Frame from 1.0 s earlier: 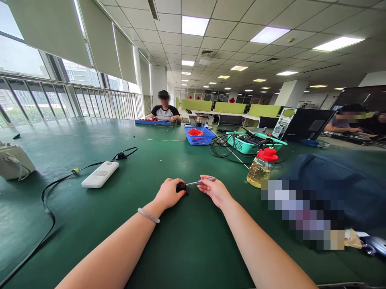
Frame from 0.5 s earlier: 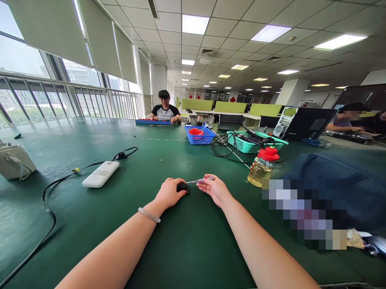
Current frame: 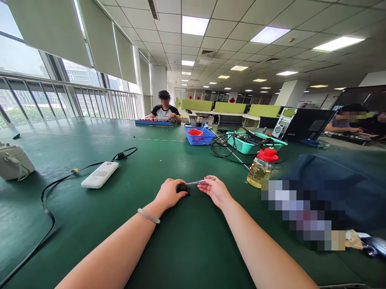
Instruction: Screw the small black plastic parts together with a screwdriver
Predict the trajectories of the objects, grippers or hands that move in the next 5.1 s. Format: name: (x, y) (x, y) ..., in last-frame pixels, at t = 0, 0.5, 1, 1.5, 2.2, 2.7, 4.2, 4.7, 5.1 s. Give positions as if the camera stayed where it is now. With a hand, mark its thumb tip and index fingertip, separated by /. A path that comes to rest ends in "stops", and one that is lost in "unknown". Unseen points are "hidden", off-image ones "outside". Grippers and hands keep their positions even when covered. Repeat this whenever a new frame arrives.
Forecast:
slim screwdriver with clear handle: (200, 182) (200, 184) (203, 179) (196, 181) (201, 178) (202, 179) (188, 186) (190, 185) (194, 183)
right hand: (203, 177)/(207, 177) (203, 178)/(207, 177) (205, 175)/(207, 165) (197, 183)/(191, 175) (201, 175)/(204, 173) (201, 173)/(206, 173) (189, 185)/(184, 181) (189, 185)/(186, 179) (193, 182)/(191, 177)

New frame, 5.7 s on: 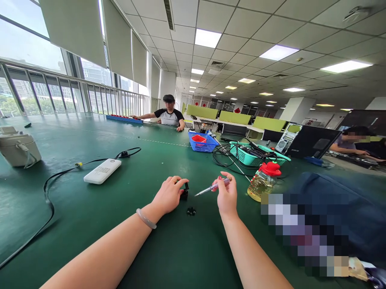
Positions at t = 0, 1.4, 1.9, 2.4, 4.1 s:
slim screwdriver with clear handle: (212, 188) (213, 199) (214, 199) (212, 199) (211, 201)
black plastic housing: (184, 193) (184, 203) (188, 210) (119, 200) (100, 191)
small black plastic insert: (191, 211) (191, 211) hidden hidden (86, 178)
left hand: (181, 189)/(188, 181) (191, 211)/(193, 193) (193, 217)/(190, 208) (124, 202)/(125, 198) (97, 180)/(98, 168)
right hand: (219, 177)/(220, 174) (209, 184)/(209, 183) (211, 184)/(211, 183) (210, 184)/(209, 183) (207, 185)/(206, 184)

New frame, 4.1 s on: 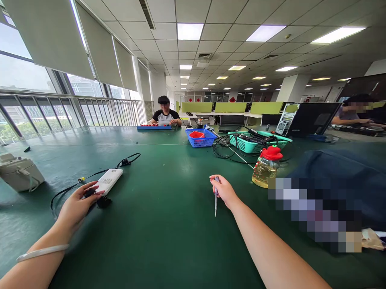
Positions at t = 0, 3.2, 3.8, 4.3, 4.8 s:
small black plastic insert: (90, 193) hidden hidden (87, 204) (100, 199)

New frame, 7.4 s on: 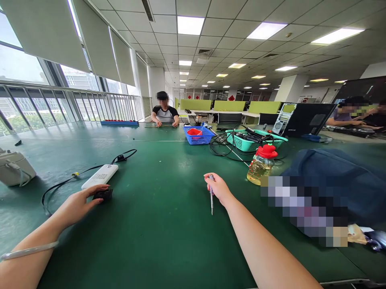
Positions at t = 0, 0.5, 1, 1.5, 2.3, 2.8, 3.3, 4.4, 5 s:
slim screwdriver with clear handle: (211, 193) (210, 190) (211, 181) (206, 189) (189, 219) (190, 213) (197, 200) (201, 201) (197, 206)
black plastic housing: (103, 195) (115, 194) (188, 191) stops
left hand: (104, 199)/(108, 187) (118, 197)/(119, 188) (193, 196)/(195, 185) (190, 198)/(192, 184) (189, 198)/(192, 188) stops
right hand: (205, 178)/(204, 177) (205, 176)/(205, 176) (214, 174)/(216, 172) (206, 185)/(209, 197) (178, 236)/(191, 228) (183, 214)/(186, 218) (195, 197)/(192, 200) (194, 199)/(198, 206) (188, 210)/(193, 209)

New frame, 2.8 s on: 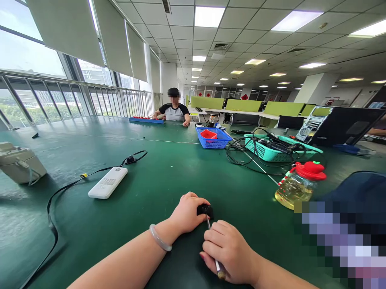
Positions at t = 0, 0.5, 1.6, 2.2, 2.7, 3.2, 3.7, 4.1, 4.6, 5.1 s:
slim screwdriver with clear handle: (214, 247) (225, 232) (228, 233) (223, 238) (221, 235) (222, 231) (223, 230) (224, 229) (224, 230) (223, 227)
left hand: (208, 218)/(211, 206) (208, 217)/(210, 203) (208, 217)/(208, 204) (207, 216)/(208, 204) (203, 213)/(207, 202) stops
right hand: (205, 248)/(208, 252) (222, 228)/(217, 230) (220, 230)/(225, 240) (211, 243)/(216, 241) (216, 231)/(214, 237) (217, 227)/(218, 234) (219, 225)/(219, 233) stops

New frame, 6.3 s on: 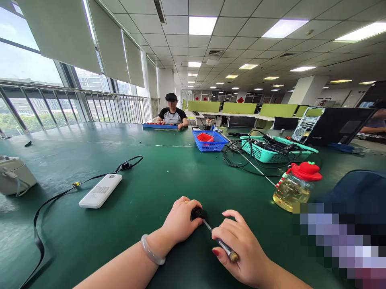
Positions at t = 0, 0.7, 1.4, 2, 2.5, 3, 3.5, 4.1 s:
slim screwdriver with clear handle: (219, 239) (218, 245) (220, 234) (222, 211) (229, 216) (225, 218) (226, 212) (226, 216)
left hand: (201, 220)/(202, 209) (200, 220)/(202, 209) (202, 220)/(203, 207) (204, 224)/(204, 208) stops
right hand: (214, 244)/(215, 242) (213, 243)/(211, 248) (219, 232)/(215, 239) (218, 212)/(217, 212) (227, 210)/(223, 215) (221, 212)/(220, 220) (225, 206)/(229, 194) (228, 219)/(227, 204)

